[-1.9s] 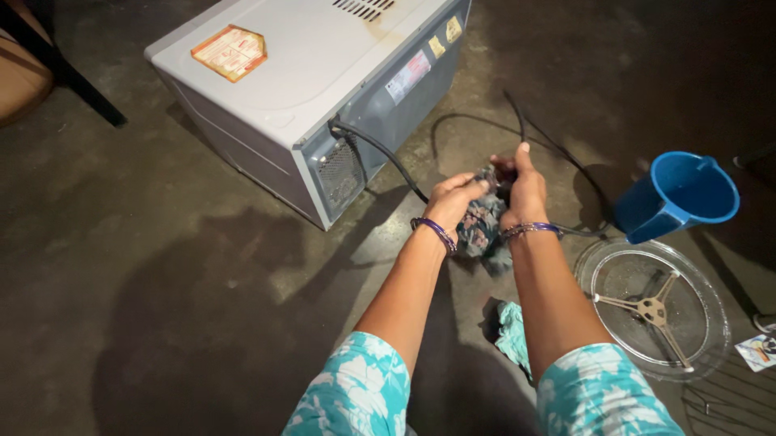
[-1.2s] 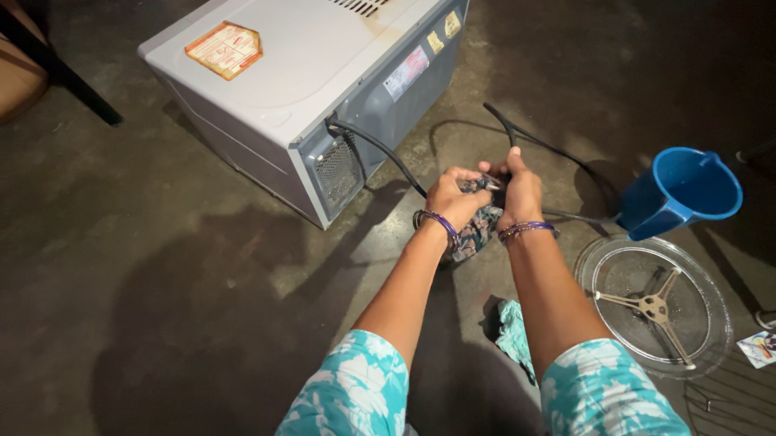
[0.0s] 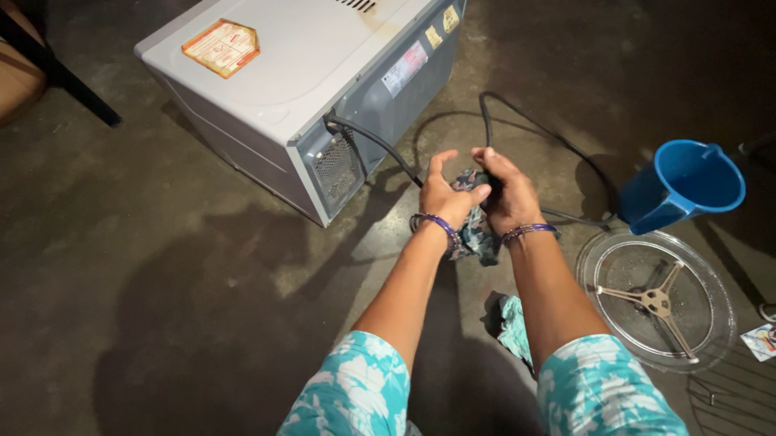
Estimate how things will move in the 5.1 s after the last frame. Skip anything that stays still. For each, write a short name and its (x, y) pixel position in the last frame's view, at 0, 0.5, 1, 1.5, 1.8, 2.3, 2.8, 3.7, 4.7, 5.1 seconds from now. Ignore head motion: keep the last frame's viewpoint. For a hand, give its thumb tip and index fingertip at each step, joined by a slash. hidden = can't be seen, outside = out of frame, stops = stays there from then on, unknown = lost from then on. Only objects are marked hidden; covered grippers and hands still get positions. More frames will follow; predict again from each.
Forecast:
dark floral cloth: (475, 220) (469, 225) (467, 202) (474, 234) (485, 179) (471, 202) (481, 130) (494, 152) (503, 142) (486, 132)
black power cord with plug: (492, 188) (490, 191) (486, 187) (486, 188) (498, 192) (484, 177) (533, 75) (580, 64) (580, 64) (591, 58)
left hand: (488, 190)/(452, 153) (486, 190)/(457, 161) (453, 143)/(455, 153) (475, 158)/(467, 145) (488, 183)/(474, 153) (466, 147)/(455, 129) (508, 83)/(525, 25) (532, 107)/(515, 80) (551, 90)/(542, 71) (521, 86)/(514, 66)
right hand: (492, 151)/(479, 154) (493, 147)/(479, 161) (509, 144)/(477, 155) (517, 138)/(453, 164) (517, 143)/(470, 168) (476, 149)/(467, 151) (539, 80)/(527, 60) (586, 17)/(594, 33) (582, 27)/(587, 42) (589, 21)/(596, 33)

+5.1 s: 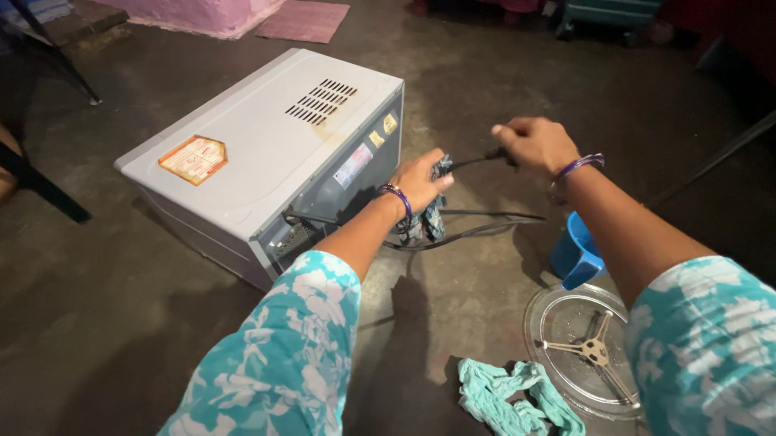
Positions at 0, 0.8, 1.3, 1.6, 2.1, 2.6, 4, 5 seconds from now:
dark floral cloth: (429, 216) (432, 178) (416, 185) (450, 141) (445, 137) (423, 147) (449, 138) (458, 147)
black power cord with plug: (503, 155) (485, 158) (534, 212) (494, 231) (484, 245) (486, 256) (462, 286) (459, 288)
left hand: (452, 178)/(445, 161) (448, 166)/(447, 145) (427, 159)/(419, 133) (443, 152)/(447, 131) (440, 144)/(446, 127) (424, 147)/(426, 130) (439, 147)/(453, 129) (460, 146)/(465, 128)
right hand: (496, 129)/(505, 135) (484, 169)/(486, 157) (480, 146)/(484, 157) (461, 157)/(470, 153) (456, 139)/(466, 166) (452, 153)/(459, 175) (453, 147)/(457, 171) (459, 140)/(467, 162)

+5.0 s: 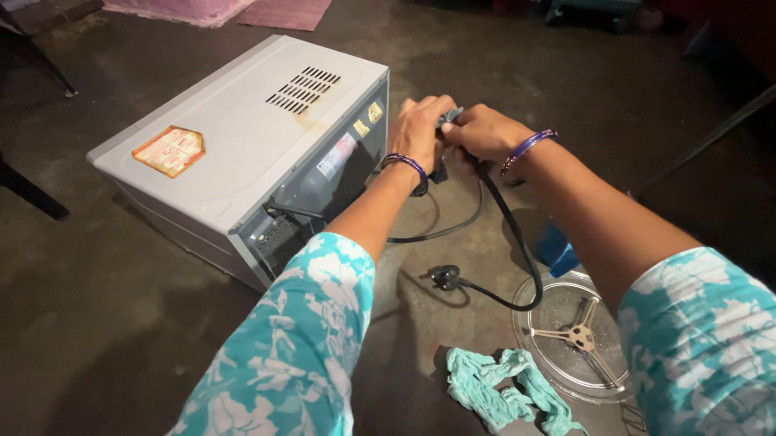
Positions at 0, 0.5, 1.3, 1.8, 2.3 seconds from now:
dark floral cloth: (443, 136) (436, 162) (424, 177) (400, 195) (403, 199)
left hand: (444, 134)/(450, 116) (438, 133)/(446, 113) (430, 144)/(443, 122) (419, 154)/(414, 132) (422, 150)/(420, 134)
right hand: (443, 128)/(451, 150) (442, 130)/(457, 152) (439, 136)/(451, 153) (445, 149)/(454, 160) (428, 184)/(423, 179)

